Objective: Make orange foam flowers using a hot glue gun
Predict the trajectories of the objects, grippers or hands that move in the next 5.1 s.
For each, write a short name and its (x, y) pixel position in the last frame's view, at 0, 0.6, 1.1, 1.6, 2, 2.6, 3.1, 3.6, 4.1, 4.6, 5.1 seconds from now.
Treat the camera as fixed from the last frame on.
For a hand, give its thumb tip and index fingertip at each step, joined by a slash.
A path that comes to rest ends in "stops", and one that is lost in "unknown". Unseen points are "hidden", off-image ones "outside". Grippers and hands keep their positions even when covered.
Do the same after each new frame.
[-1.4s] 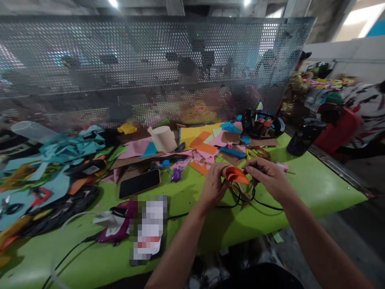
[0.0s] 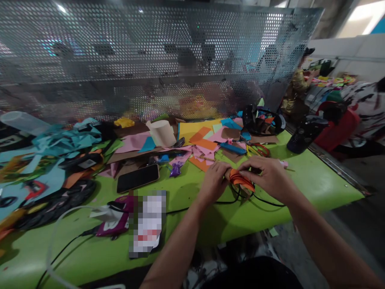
orange foam flower: (240, 181) (240, 182) (240, 184) (240, 184) (241, 184) (241, 185) (240, 185) (238, 186) (231, 179) (221, 162) (223, 160)
left hand: (227, 175)/(233, 171) (228, 173)/(232, 172) (229, 174)/(233, 173) (229, 175)/(234, 174) (229, 176)/(234, 174) (231, 176)/(234, 175) (231, 177)/(234, 175) (231, 179)/(233, 176) (236, 183)/(228, 168) (230, 172)/(227, 172) (233, 172)/(229, 169)
right hand: (241, 172)/(238, 173) (242, 174)/(238, 175) (243, 175)/(236, 176) (242, 175)/(237, 174) (242, 174)/(238, 176) (241, 175)/(237, 175) (241, 175)/(238, 176) (239, 176)/(238, 177) (237, 171)/(233, 167) (237, 164)/(233, 160) (236, 166)/(232, 163)

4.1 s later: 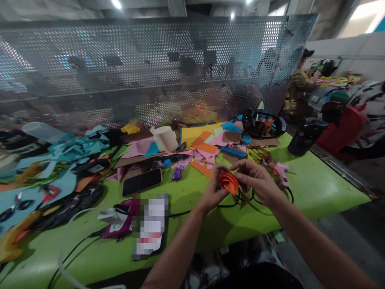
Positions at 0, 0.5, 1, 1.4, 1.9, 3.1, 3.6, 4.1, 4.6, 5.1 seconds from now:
orange foam flower: (229, 182) (219, 166) (222, 164) (223, 165) (225, 165) (228, 164) (227, 164) (225, 163) (220, 163) (214, 163)
left hand: (234, 187)/(227, 172) (228, 175)/(227, 175) (231, 175)/(228, 173) (232, 174)/(229, 167) (233, 175)/(228, 168) (228, 171)/(228, 170) (228, 172)/(228, 169) (226, 168)/(226, 167) (224, 168)/(221, 172) (219, 166)/(218, 172)

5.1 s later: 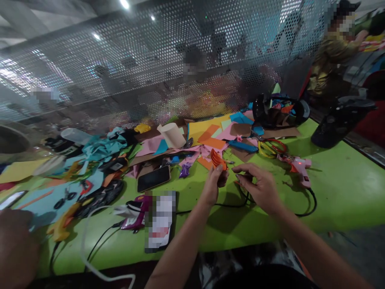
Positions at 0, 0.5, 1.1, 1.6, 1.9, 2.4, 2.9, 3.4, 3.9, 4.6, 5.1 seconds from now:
orange foam flower: (218, 161) (222, 162) (227, 163) (226, 164) stops
left hand: (222, 164)/(224, 170) (225, 166)/(228, 171) (227, 167)/(228, 176) (232, 171)/(229, 170) (231, 171)/(228, 171) (230, 170)/(227, 173) stops
right hand: (240, 175)/(233, 171) (238, 176)/(230, 174) (239, 176)/(233, 175) (237, 177)/(233, 180) (237, 179)/(229, 178) (239, 177)/(231, 174) stops

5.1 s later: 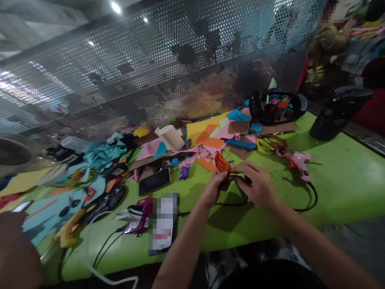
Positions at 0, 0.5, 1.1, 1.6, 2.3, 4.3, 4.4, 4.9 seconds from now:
orange foam flower: (222, 164) (222, 165) (223, 165) (223, 165) (223, 165) (228, 170) stops
right hand: (237, 176)/(230, 173) (239, 175)/(232, 173) (240, 175)/(232, 173) (240, 175)/(231, 173) (240, 173)/(233, 172) (239, 176)/(236, 179) stops

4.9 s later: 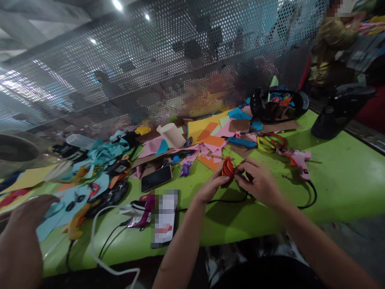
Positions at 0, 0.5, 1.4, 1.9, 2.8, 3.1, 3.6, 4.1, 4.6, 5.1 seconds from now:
left hand: (229, 178)/(232, 164) (231, 178)/(234, 166) (231, 171)/(235, 167) (231, 169)/(236, 161) (233, 171)/(234, 169) (231, 173)/(235, 167) (230, 173)/(237, 165) (228, 171)/(235, 166) stops

